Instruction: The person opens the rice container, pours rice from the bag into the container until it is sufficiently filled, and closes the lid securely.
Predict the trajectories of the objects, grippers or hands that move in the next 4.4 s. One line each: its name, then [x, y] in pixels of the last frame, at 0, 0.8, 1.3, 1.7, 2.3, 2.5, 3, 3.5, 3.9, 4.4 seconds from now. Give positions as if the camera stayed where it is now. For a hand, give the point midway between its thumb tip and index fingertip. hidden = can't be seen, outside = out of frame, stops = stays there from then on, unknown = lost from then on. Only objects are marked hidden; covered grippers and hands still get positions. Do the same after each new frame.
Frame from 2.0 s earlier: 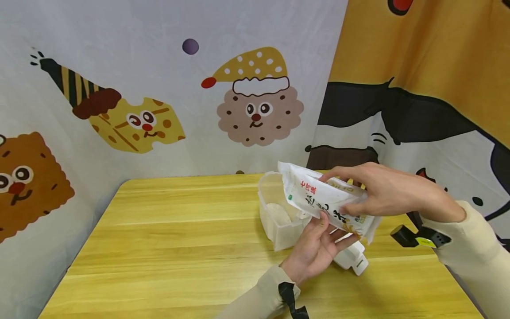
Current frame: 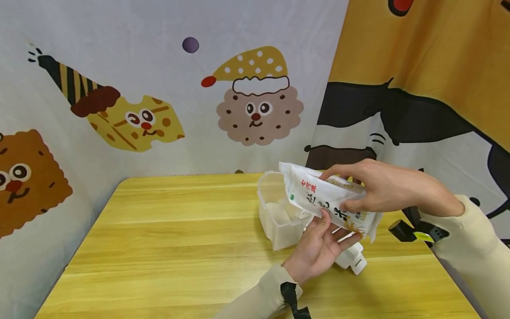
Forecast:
right hand: [332, 197] [330, 196] [330, 195] [332, 195] [344, 201] [346, 201] [344, 200] [344, 198] [342, 198] [340, 196]

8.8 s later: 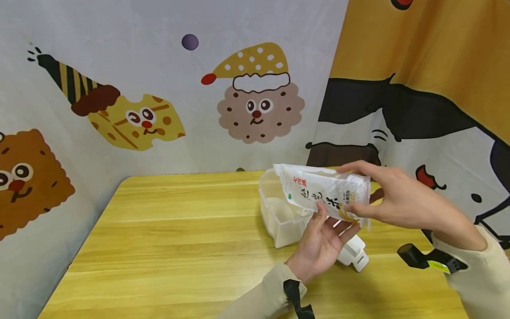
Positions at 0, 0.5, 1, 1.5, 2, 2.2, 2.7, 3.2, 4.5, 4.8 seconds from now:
white rice bag: [322, 191] [318, 189] [318, 188] [319, 185] [319, 184] [318, 184] [315, 183] [310, 182] [299, 170] [299, 170]
left hand: [332, 196] [330, 195] [334, 199] [347, 216] [334, 228] [316, 217] [281, 183] [287, 178] [284, 181] [286, 182]
right hand: [343, 192] [341, 186] [341, 183] [344, 179] [341, 178] [339, 179] [331, 178] [324, 174] [321, 158] [320, 157]

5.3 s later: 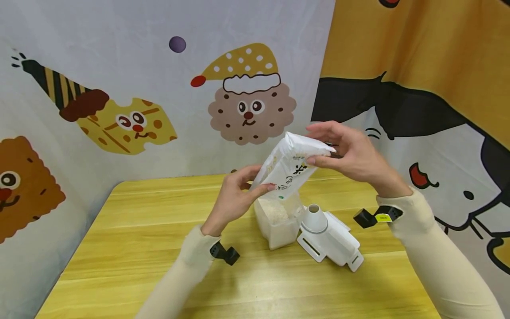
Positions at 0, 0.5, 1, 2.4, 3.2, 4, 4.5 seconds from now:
white rice bag: [289, 167] [288, 162] [285, 160] [280, 160] [271, 161] [237, 169] [216, 182]
left hand: [274, 179] [274, 173] [273, 172] [264, 175] [257, 174] [228, 181] [209, 192]
right hand: [310, 147] [306, 147] [298, 159] [290, 171] [292, 182] [296, 205] [289, 208]

